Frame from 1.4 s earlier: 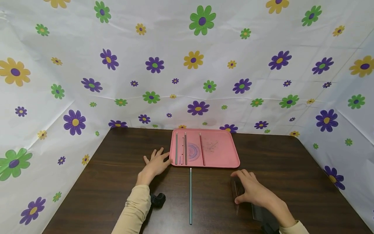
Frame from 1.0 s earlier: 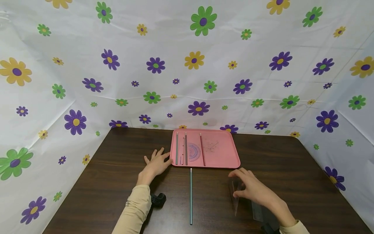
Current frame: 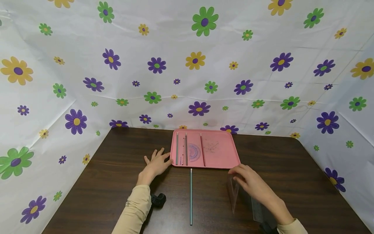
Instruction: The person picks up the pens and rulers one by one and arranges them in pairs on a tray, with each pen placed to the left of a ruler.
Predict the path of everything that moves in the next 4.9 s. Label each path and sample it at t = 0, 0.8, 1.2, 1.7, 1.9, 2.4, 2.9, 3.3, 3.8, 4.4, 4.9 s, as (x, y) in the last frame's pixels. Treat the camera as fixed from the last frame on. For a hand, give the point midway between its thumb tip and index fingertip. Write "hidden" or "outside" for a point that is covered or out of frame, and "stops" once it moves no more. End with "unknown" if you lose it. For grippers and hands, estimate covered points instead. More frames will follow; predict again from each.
clear pink triangular ruler: (233, 190) (229, 181) (227, 174) (225, 174) (224, 173) (223, 166) (219, 161) (217, 157) (214, 155) (210, 153) (210, 153)
right hand: (234, 178) (233, 169) (232, 165) (230, 165) (229, 164) (226, 156) (222, 151) (220, 150) (218, 148) (213, 146) (213, 147)

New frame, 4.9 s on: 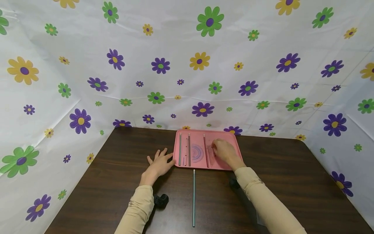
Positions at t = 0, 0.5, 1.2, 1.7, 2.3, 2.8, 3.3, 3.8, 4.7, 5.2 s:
teal pencil: (194, 198) (194, 198) (194, 198) (194, 198) (194, 198) (193, 200) (194, 202) (195, 202) (205, 187) (213, 175)
right hand: (216, 148) (213, 149) (206, 156) (200, 163) (195, 179) (193, 186) (193, 186) (194, 185) (202, 173) (211, 161)

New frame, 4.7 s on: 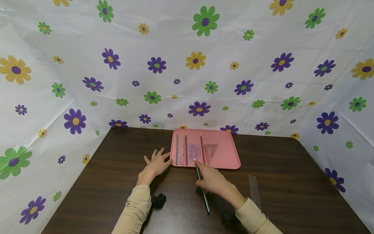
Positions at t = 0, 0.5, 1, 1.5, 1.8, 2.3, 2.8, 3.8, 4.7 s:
teal pencil: (202, 186) (210, 174) (215, 163) (220, 155) (223, 152) stops
right hand: (199, 172) (208, 160) (214, 152) (219, 146) (222, 146) (223, 145) (221, 146) (224, 147) (227, 158)

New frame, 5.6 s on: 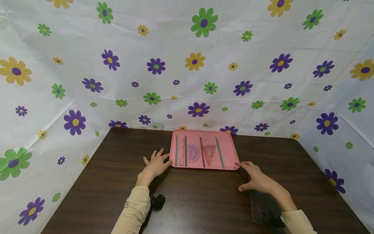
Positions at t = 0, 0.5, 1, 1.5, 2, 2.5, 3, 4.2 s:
clear straight ruler: (255, 201) (255, 201) (257, 199) (253, 200) (254, 198) (250, 194) (248, 183) (238, 161)
right hand: (239, 177) (251, 186) (252, 189) (251, 188) (253, 186) (250, 183) (250, 169) (242, 150)

